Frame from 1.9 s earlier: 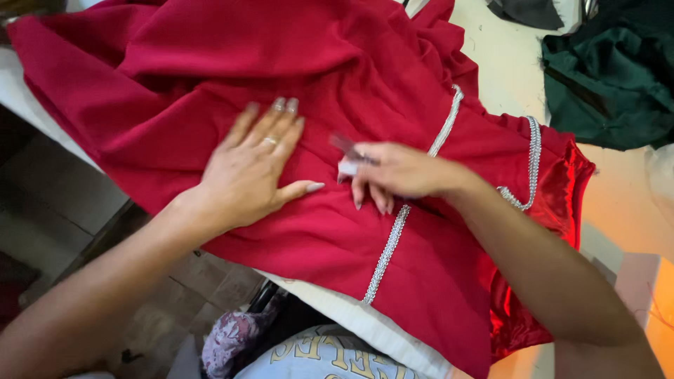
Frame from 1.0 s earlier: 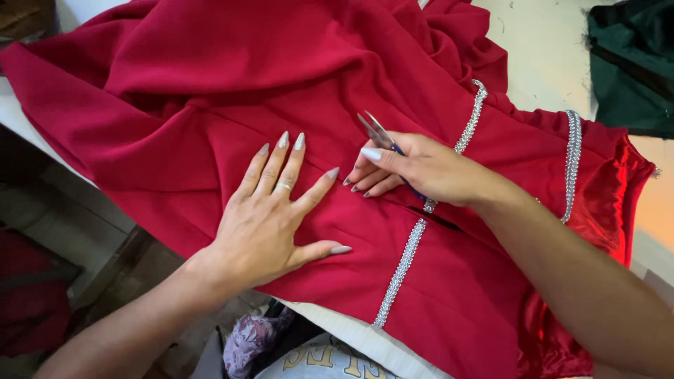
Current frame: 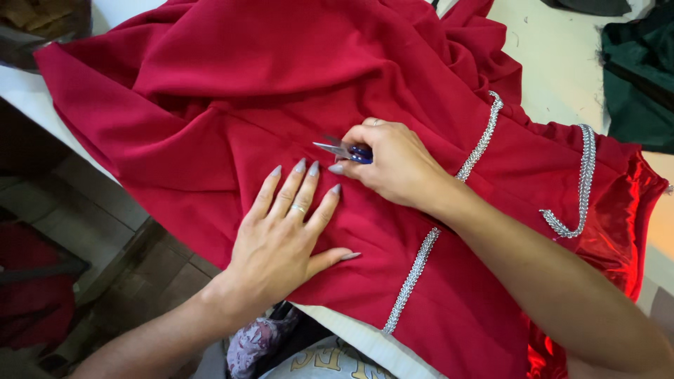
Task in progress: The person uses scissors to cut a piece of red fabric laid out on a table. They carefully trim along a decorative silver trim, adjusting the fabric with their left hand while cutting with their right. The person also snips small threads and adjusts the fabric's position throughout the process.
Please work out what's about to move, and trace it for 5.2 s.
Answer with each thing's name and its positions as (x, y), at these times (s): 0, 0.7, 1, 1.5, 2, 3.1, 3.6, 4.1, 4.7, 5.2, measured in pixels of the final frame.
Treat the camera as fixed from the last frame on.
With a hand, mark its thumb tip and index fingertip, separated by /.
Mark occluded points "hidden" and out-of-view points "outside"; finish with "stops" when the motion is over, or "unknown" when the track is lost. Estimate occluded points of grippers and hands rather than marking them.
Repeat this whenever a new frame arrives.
thread snips with dark blue handle: (350, 152) (377, 118) (388, 107) (324, 141) (321, 139) (365, 146) (381, 143) (455, 198) (420, 273) (457, 199)
red dress with silver trim: (348, 158) (349, 169) (349, 169) (349, 169) (349, 169) (349, 169) (349, 169) (349, 169) (363, 158) (369, 157)
left hand: (357, 250)/(336, 186) (315, 156)/(320, 121) (291, 106)/(302, 107) (259, 89)/(274, 91) (259, 89)/(274, 90) (267, 147)/(268, 143) (160, 285)/(175, 286) unknown
right hand: (333, 167)/(344, 153) (342, 145)/(355, 146) (349, 120)/(357, 132) (315, 153)/(339, 142) (312, 147)/(338, 144) (353, 159)/(365, 148) (370, 154)/(390, 155) (443, 210)/(439, 195) (439, 261)/(408, 234) (458, 209)/(443, 187)

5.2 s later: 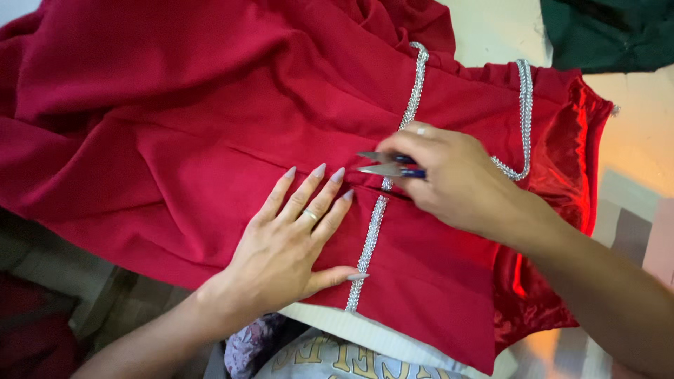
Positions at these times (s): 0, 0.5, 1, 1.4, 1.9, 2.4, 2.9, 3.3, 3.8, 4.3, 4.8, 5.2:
thread snips with dark blue handle: (396, 165) (380, 179) (348, 175) (343, 152) (332, 174) (347, 173) (333, 175) (369, 134) (342, 155) (342, 162) (336, 162) (334, 162)
left hand: (362, 275)/(351, 192) (364, 274)/(340, 202) (364, 275)/(340, 204) (353, 260)/(305, 169) (343, 244)/(288, 167) (342, 243)/(289, 167) (341, 242)/(289, 168) (345, 248)/(314, 181) (351, 264)/(328, 192) stops
right hand: (399, 175)/(381, 155) (385, 179)/(356, 173) (357, 170)/(319, 157) (354, 157)/(316, 149) (350, 163)/(299, 157) (346, 164)/(318, 159) (352, 163)/(300, 160) (364, 147)/(350, 135) (346, 165)/(355, 157) (343, 168)/(355, 161) (341, 166)/(352, 158) (338, 165)/(352, 159)

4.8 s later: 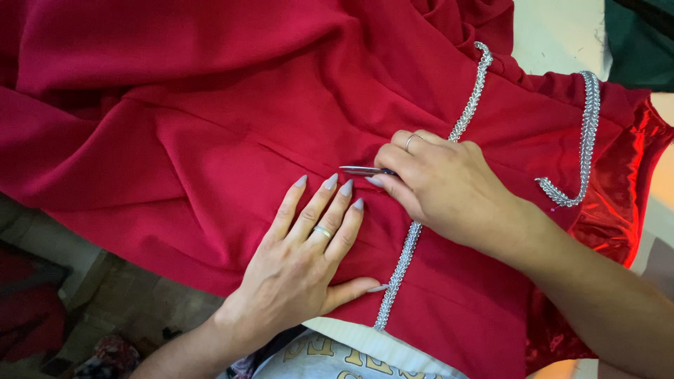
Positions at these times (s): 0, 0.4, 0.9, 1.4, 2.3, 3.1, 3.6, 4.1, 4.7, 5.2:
thread snips with dark blue handle: (372, 171) (369, 170) (372, 167) (369, 168) (364, 170) (361, 156) (359, 155) (348, 160) (344, 164) (348, 158)
left hand: (386, 285)/(361, 203) (386, 284)/(360, 204) (386, 284)/(360, 202) (386, 285)/(360, 202) (386, 285)/(358, 204) (385, 284)/(357, 205) (383, 275)/(343, 187) (383, 276)/(342, 190) (383, 276)/(336, 196) (383, 275)/(337, 198)
right hand: (377, 176)/(389, 167) (375, 174)/(389, 168) (376, 175)/(392, 166) (374, 175)/(392, 170) (371, 173)/(387, 169) (363, 162)/(379, 158) (363, 162)/(377, 156) (353, 166)/(369, 163) stops

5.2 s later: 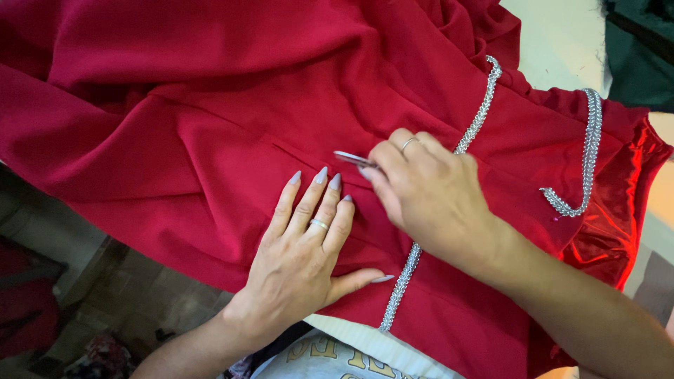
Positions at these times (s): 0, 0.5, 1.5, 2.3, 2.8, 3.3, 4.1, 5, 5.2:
thread snips with dark blue handle: (361, 161) (362, 160) (354, 173) (359, 166) (361, 164) (364, 159) (360, 158) (358, 164) (363, 164)

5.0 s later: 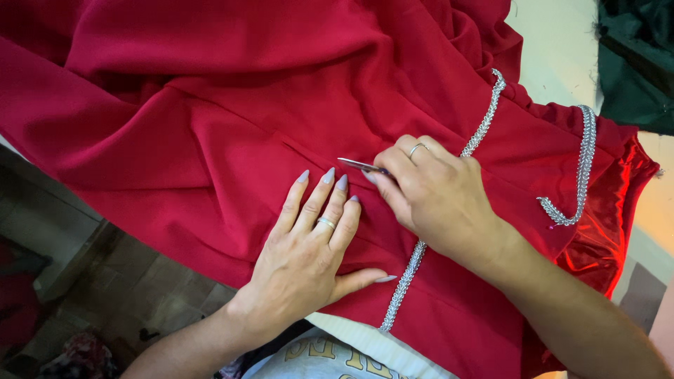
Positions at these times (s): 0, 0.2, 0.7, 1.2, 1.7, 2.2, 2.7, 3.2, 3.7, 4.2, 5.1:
thread snips with dark blue handle: (366, 166) (371, 166) (370, 168) (386, 140) (360, 150) (355, 155) (373, 145) (358, 161) (376, 142) (372, 140) (372, 137)
red dress with silver trim: (350, 147) (350, 147) (349, 147) (346, 148) (334, 145) (332, 144) (332, 148) (332, 147) (336, 147) (339, 144) (346, 154)
left hand: (394, 277)/(355, 199) (394, 276)/(355, 200) (394, 276)/(355, 200) (394, 276)/(353, 202) (393, 271)/(348, 202) (394, 272)/(348, 203) (393, 273)/(348, 205) (394, 272)/(347, 203) (394, 271)/(349, 203) (392, 270)/(350, 202) (391, 263)/(353, 197)
right hand: (371, 171)/(383, 168) (373, 171)/(386, 167) (372, 173)/(383, 167) (379, 154)/(381, 149) (354, 179)/(358, 154) (351, 172)/(352, 157) (364, 164)/(366, 147) (353, 171)/(356, 159) (361, 157)/(369, 139) (352, 157)/(368, 146) (347, 162)/(372, 147)

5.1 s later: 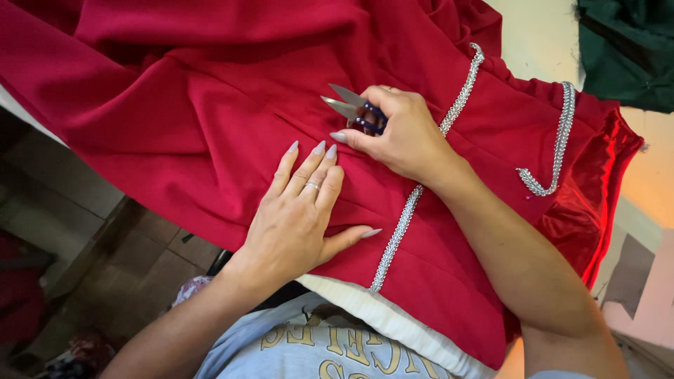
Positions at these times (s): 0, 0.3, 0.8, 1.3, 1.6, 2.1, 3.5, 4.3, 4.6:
right hand: (336, 136)/(359, 121) (335, 134)/(357, 119) (339, 128)/(355, 115) (335, 135)/(354, 115) (339, 134)/(354, 115) (349, 135)/(367, 120) (347, 138)/(361, 120) (347, 136)/(363, 117) (354, 128)/(369, 110)

